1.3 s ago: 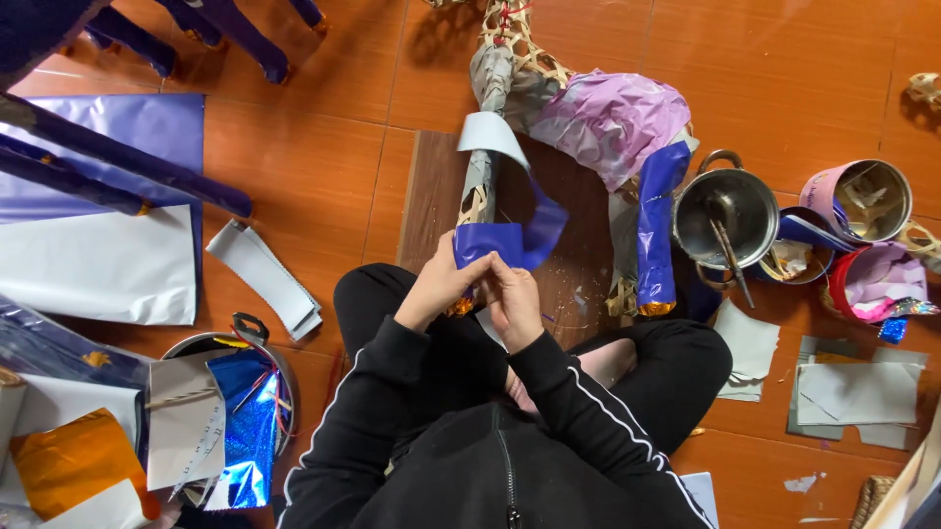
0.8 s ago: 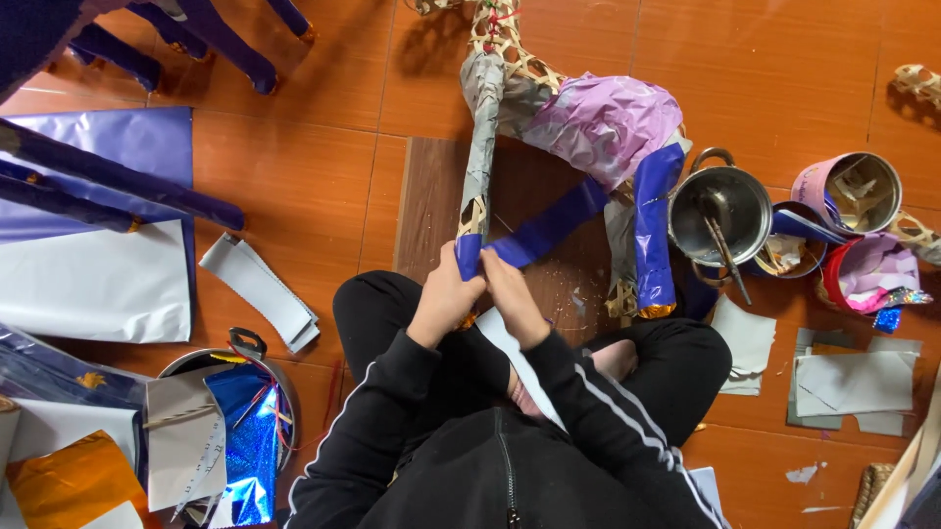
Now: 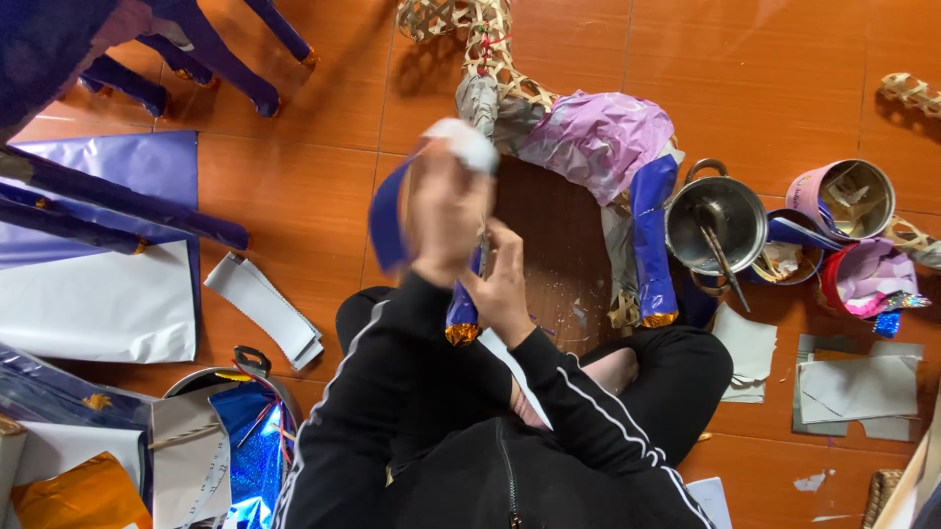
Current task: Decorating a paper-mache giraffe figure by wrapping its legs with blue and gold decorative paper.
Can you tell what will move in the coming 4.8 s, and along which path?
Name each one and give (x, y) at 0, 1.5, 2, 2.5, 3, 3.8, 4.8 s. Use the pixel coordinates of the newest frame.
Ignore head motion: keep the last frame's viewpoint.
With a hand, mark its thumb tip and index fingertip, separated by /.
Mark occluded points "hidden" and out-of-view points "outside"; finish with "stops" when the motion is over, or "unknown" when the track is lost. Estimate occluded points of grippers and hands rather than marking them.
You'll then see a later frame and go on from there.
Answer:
paper-mache giraffe figure: (559, 141) (576, 123) (585, 114) (576, 121) (573, 116) (572, 115) (576, 124)
blue paper strip with white back: (404, 184) (446, 173) (533, 160) (506, 195) (454, 176) (527, 152) (473, 164)
left hand: (491, 166)/(468, 134) (449, 173)/(395, 130) (484, 174)/(480, 142) (498, 212)/(470, 185) (509, 219)/(462, 172) (494, 171)/(474, 149) (495, 168)/(435, 116)
right hand: (451, 262)/(488, 221) (472, 183)/(470, 203) (507, 193)/(506, 214) (504, 198)/(497, 190) (467, 179)/(469, 178) (510, 173)/(511, 191) (480, 143)/(478, 159)

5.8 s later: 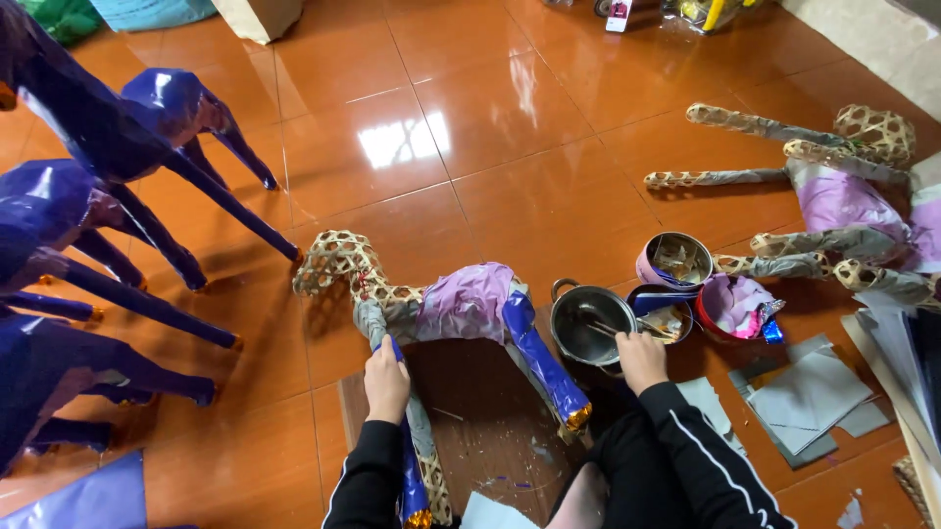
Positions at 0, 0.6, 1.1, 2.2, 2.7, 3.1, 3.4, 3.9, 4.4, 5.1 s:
paper-mache giraffe figure: (438, 306) (440, 309) (444, 307) (448, 303) (447, 302) (444, 302) (443, 307) (447, 305) (451, 300) (452, 290)
wooden glue stick: (606, 329) (598, 353) (436, 349) (433, 349) (429, 374) (612, 306) (640, 343) stops
left hand: (400, 364)/(386, 334) (400, 359)/(390, 338) (370, 355)/(371, 337) (401, 373)/(374, 336) (399, 374)/(377, 333) (383, 341)/(382, 327) (368, 340)/(382, 328) (353, 345)/(374, 330) (427, 386)/(400, 373) (427, 378)/(395, 370)
right hand: (623, 344)/(622, 340) (631, 376)/(620, 371) (479, 368)/(466, 357) (464, 368)/(455, 359) (457, 385)/(446, 388) (636, 341)/(637, 338) (506, 333)/(505, 335) (398, 344)/(411, 350) (412, 336)/(417, 348) (406, 343)/(406, 348)

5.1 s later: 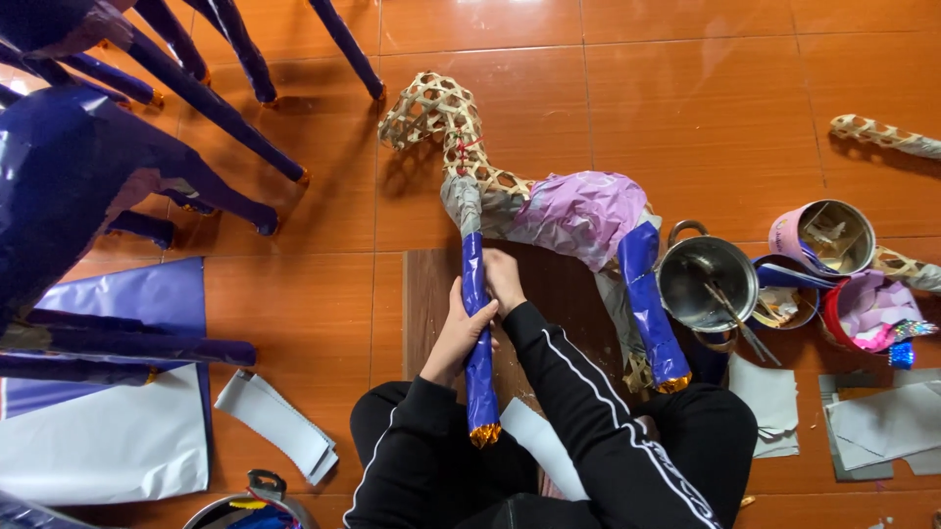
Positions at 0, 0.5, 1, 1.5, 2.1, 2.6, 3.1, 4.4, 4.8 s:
paper-mache giraffe figure: (544, 212) (551, 223) (545, 241) (513, 202) (449, 260) (448, 237) (448, 220) (425, 230) (415, 229)
blue paper strip with white back: (473, 272) (474, 289) (527, 335) (527, 335) (527, 335) (527, 335) (527, 335) hidden hidden
gold foil square with white back: (765, 397) (765, 397) (765, 397) (765, 397) (765, 397) (765, 397) (769, 402) (501, 409) (485, 419)
left hand: (495, 301)/(458, 279) (494, 324)/(472, 289) (433, 367)/(424, 352) (371, 397)/(421, 364) (480, 388)/(475, 362) unknown
right hand: (475, 254)/(472, 258) (468, 224)/(460, 251) (471, 376)/(454, 366) (628, 439)/(546, 365) (763, 423)/(759, 425) (768, 386)/(820, 386) (796, 421)/(805, 414) (520, 422)/(524, 419) (528, 458)/(517, 437)

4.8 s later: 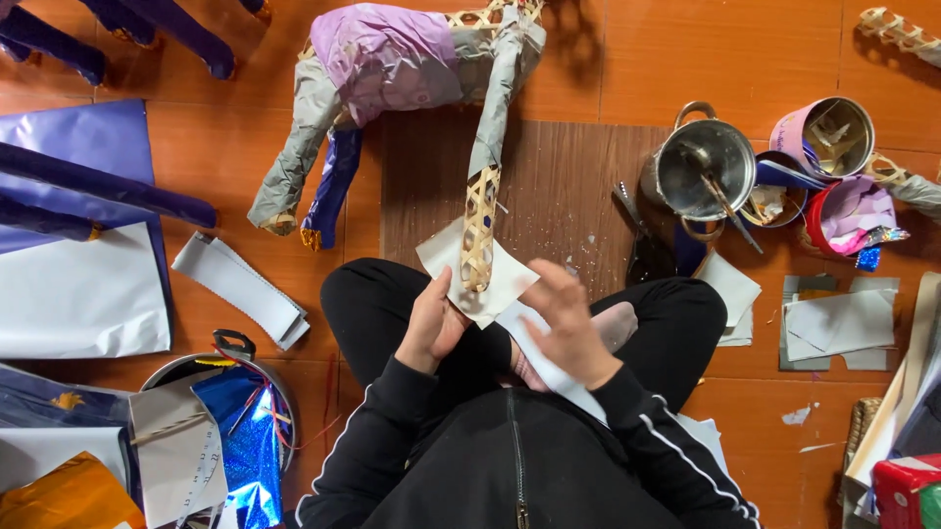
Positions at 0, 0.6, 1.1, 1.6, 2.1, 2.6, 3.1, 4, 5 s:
paper-mache giraffe figure: (426, 62) (431, 68) (435, 62) (438, 63) (441, 62) (448, 69) (443, 66) (438, 51) (442, 81)
gold foil square with white back: (482, 273) (462, 269) (469, 265) (492, 275) (497, 274) (483, 283) (482, 279) (482, 273) (474, 284)
left hand: (444, 268)/(465, 261) (473, 285)/(450, 264) (477, 254)/(471, 251) (509, 249)/(477, 208) (513, 240)/(474, 202) (501, 244)/(477, 215) (504, 247)/(475, 214) (507, 248)/(489, 221) (483, 262)/(489, 233)
right hand: (522, 312)/(515, 287) (481, 257)/(484, 258) (479, 243)/(482, 222) (483, 235)/(490, 217) (500, 279)/(499, 278) (496, 268)/(503, 276) (495, 262)/(500, 251) (473, 298)/(503, 215) (520, 287)/(526, 255)

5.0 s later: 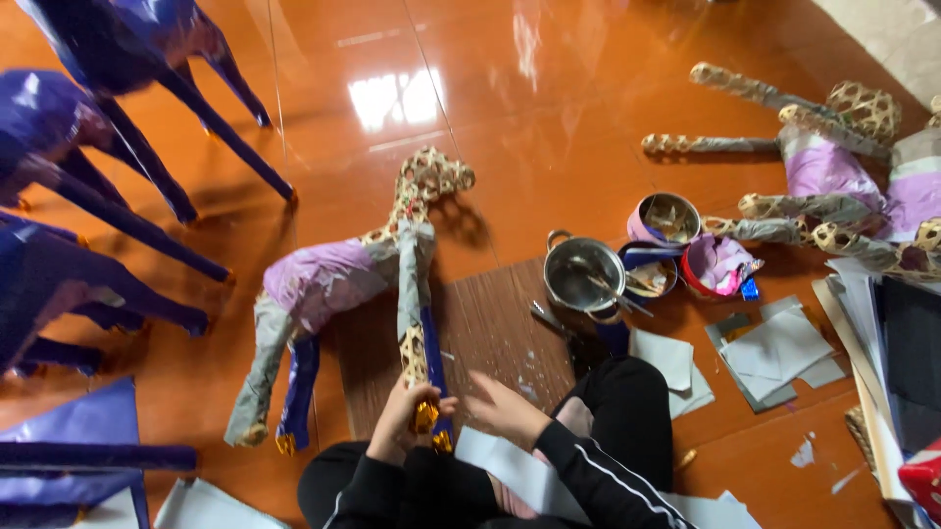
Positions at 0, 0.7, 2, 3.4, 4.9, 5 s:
gold foil square with white back: (425, 417) (422, 408) (428, 434) (432, 423) (438, 434) (438, 434)
blue paper strip with white back: hidden hidden (524, 309) (531, 319) (480, 400) (436, 390)
white strip with serrated edge: (515, 470) (488, 426) (591, 458) stops
left hand: (430, 397)/(430, 371) (428, 387)/(424, 368) (438, 400)/(432, 384) (431, 377)/(431, 375) (416, 417)/(404, 396) (414, 419)/(405, 396)
right hand: (472, 406)/(471, 377) (506, 446)/(491, 404) (551, 311)/(540, 308) (497, 318)/(481, 314) (458, 399)/(421, 415) (458, 391)/(439, 397)

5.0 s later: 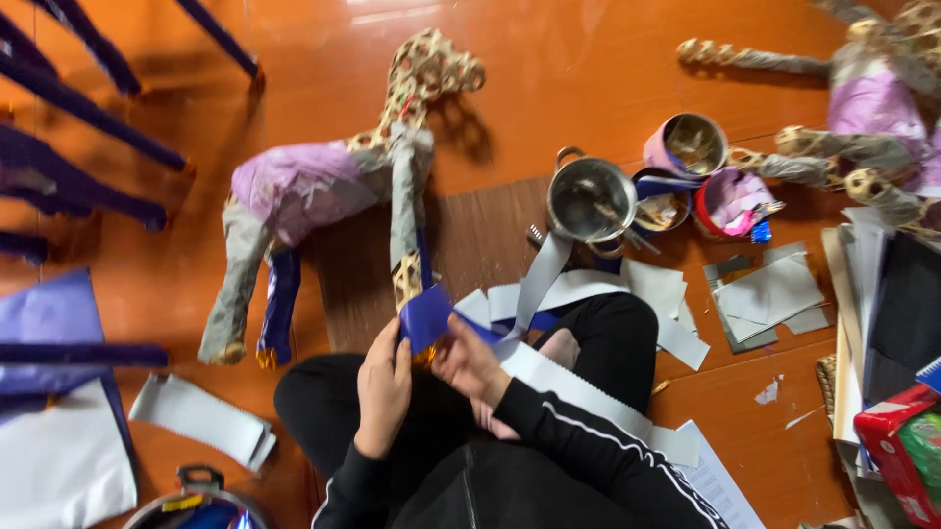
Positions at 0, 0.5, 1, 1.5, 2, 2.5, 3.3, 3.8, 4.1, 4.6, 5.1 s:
paper-mache giraffe figure: (338, 184) (315, 180) (315, 175) (323, 183) (339, 181) (348, 193) (338, 205) (336, 200) (339, 197) (328, 193) (328, 189)
blue paper strip with white back: (429, 317) (432, 309) (433, 305) (439, 311) (424, 317) (424, 325) (391, 329) (391, 230) (483, 282) (462, 297) (488, 258)
left hand: (406, 346)/(397, 322) (393, 333)/(384, 309) (402, 336)/(383, 311) (411, 317)/(398, 305) (436, 329)/(422, 320) (443, 349)/(433, 331) (407, 350)/(355, 321) (484, 237)/(479, 199) (442, 311)/(413, 280) (447, 315)/(411, 293) (441, 317)/(388, 285)
right hand: (453, 319)/(432, 324) (444, 310)/(450, 309) (449, 311)/(451, 307) (456, 316)/(459, 315) (448, 323)/(435, 333) (410, 322)/(411, 338) (414, 328)/(414, 334) (437, 353)/(440, 320) (455, 297)/(457, 295) (440, 307)/(444, 316) (440, 286)/(429, 294)

